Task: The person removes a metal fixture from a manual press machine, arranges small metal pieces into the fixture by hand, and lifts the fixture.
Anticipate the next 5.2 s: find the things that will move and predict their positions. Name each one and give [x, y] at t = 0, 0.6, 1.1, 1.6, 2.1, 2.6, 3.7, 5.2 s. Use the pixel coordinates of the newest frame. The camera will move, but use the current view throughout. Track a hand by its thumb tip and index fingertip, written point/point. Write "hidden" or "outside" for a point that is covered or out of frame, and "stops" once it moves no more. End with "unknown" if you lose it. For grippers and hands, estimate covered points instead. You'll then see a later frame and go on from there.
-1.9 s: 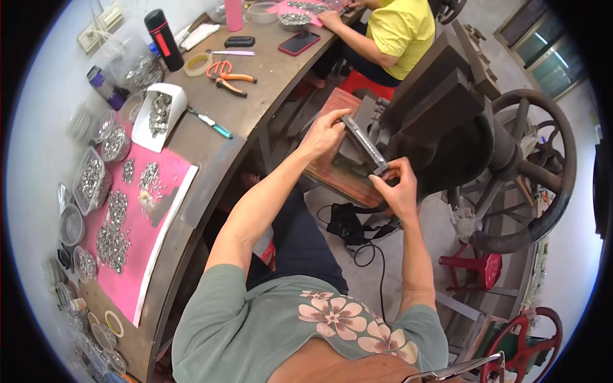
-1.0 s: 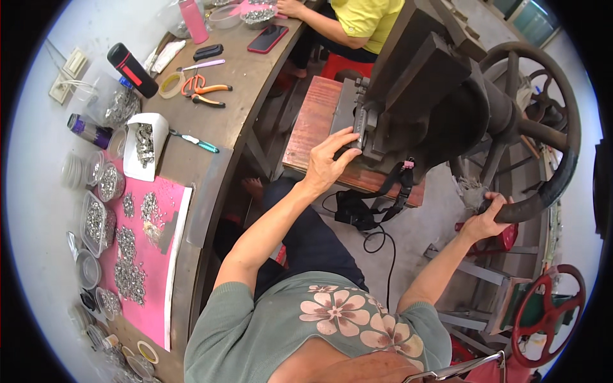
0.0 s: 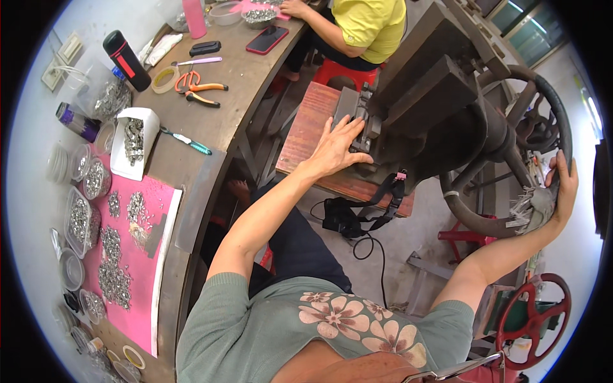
long dark metal fixture: [361, 121] [359, 120] [358, 120] [360, 126] [359, 128] [296, 169] [169, 270] [164, 291]
large dark press handwheel: [505, 146] [502, 143] [503, 144] [507, 145] [501, 143] [487, 182] stops
left hand: [369, 163]/[360, 120] [368, 163]/[358, 121] [366, 161]/[356, 120] [356, 116]/[365, 92] [360, 142]/[359, 118] [302, 176]/[294, 164] [176, 272]/[162, 268] [171, 265]/[155, 258]
right hand: [560, 150]/[555, 157] [520, 202]/[525, 203] [544, 179]/[550, 177] [569, 146]/[587, 146] [567, 133]/[578, 123] [324, 179]/[309, 145] [184, 250]/[163, 235] [172, 194]/[157, 184]

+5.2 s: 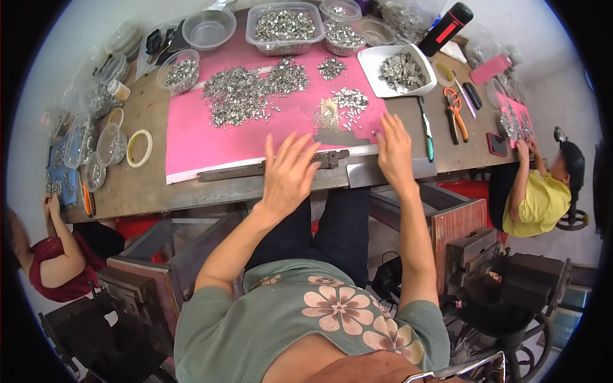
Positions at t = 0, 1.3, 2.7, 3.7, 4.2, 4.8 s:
left hand: [316, 165]/[317, 144] [314, 151]/[314, 149] [367, 138]/[367, 134] [308, 158]/[311, 152] [313, 155]/[311, 146] [293, 156]/[294, 151]
right hand: [380, 135]/[383, 116] [374, 133]/[375, 130] [376, 139]/[379, 136] [324, 157]/[323, 153] [352, 128]/[349, 122] [332, 157]/[331, 152]

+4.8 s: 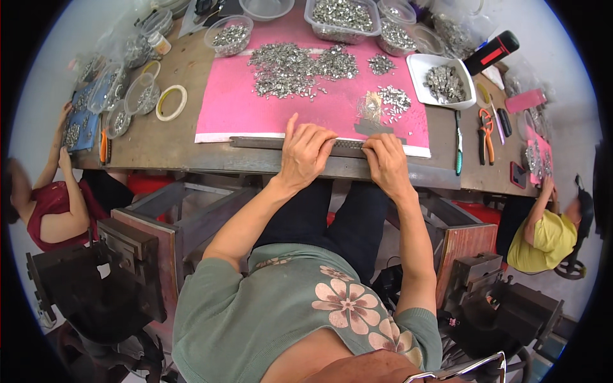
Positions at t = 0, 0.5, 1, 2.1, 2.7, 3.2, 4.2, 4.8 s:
left hand: [331, 140]/[332, 135] [312, 119]/[302, 94] [322, 133]/[312, 100] [280, 102]/[277, 99] [284, 107]/[284, 104] [326, 146]/[325, 141] [286, 104]/[284, 102] [296, 116]/[295, 113]
right hand: [367, 149]/[368, 144] [368, 160]/[368, 149] [371, 144]/[368, 132] [306, 99]/[306, 96] [310, 100]/[313, 96] [338, 146]/[339, 142] [299, 98]/[302, 96] [309, 100]/[312, 98]

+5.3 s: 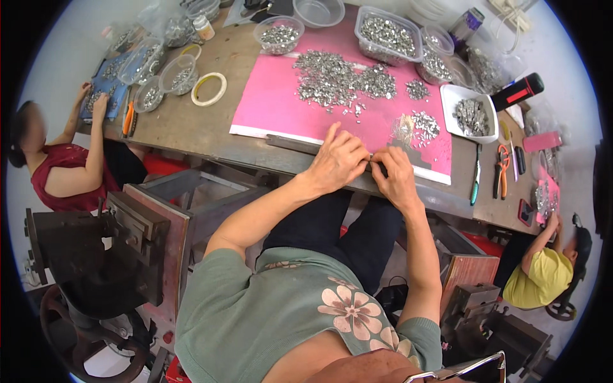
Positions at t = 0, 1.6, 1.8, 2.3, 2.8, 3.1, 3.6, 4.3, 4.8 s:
left hand: [363, 162]/[363, 156] [370, 162]/[370, 157] [368, 161]/[367, 156] [331, 108]/[333, 105] [322, 108]/[322, 105] [324, 109]/[323, 107] [362, 140]/[362, 138] [375, 162]/[376, 158] [350, 154]/[351, 141]
right hand: [374, 164]/[376, 160] [383, 153]/[385, 149] [379, 163]/[382, 160] [380, 165]/[382, 163] [379, 163]/[382, 160] [384, 164]/[385, 159] [395, 162]/[396, 156] [395, 162]/[395, 156] [394, 167]/[398, 159]

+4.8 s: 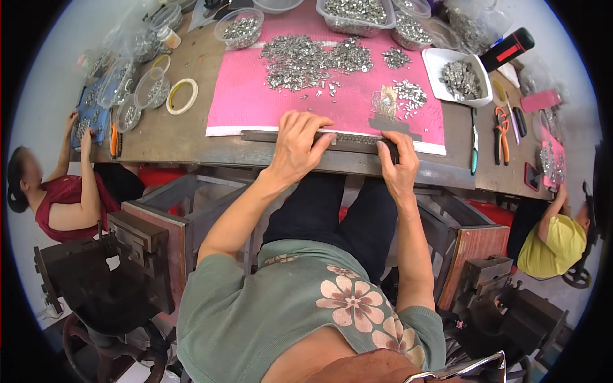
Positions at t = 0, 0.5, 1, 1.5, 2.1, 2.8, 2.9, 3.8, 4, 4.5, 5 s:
left hand: [330, 136]/[329, 123] [320, 155]/[315, 146] [321, 152]/[315, 142] [322, 132]/[319, 111] [335, 127]/[332, 100] [329, 120]/[329, 97] [328, 129]/[329, 106] [331, 103]/[328, 100] [333, 107]/[332, 103] stops
right hand: [382, 144]/[384, 134] [375, 157]/[383, 149] [377, 154]/[385, 145] [371, 138]/[380, 130] [359, 115]/[347, 102] [345, 115]/[339, 100] [356, 121]/[349, 108] [351, 107]/[353, 103] [350, 107]/[351, 102] stops

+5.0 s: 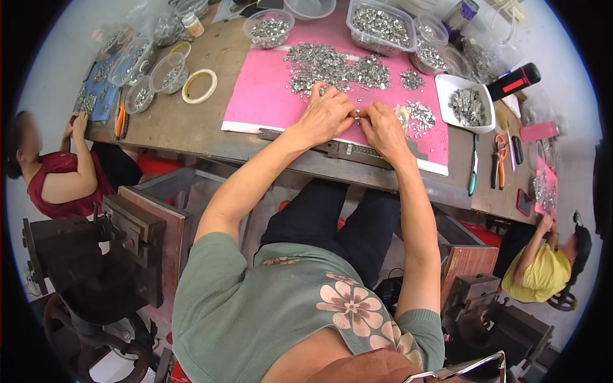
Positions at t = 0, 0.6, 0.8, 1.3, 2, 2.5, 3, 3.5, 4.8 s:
left hand: [351, 121]/[349, 116] [354, 153]/[352, 145] [351, 152]/[352, 144] [349, 134]/[350, 130] [362, 151]/[362, 146] [362, 145]/[360, 134] [366, 137]/[359, 111] [334, 121]/[336, 110] [354, 117]/[354, 113]
right hand: [363, 119]/[364, 114] [364, 153]/[367, 148] [366, 153]/[367, 147] [366, 130]/[367, 125] [372, 150]/[373, 148] [374, 126]/[370, 116] [369, 136]/[363, 121] [374, 131]/[369, 126] [362, 132]/[369, 130]

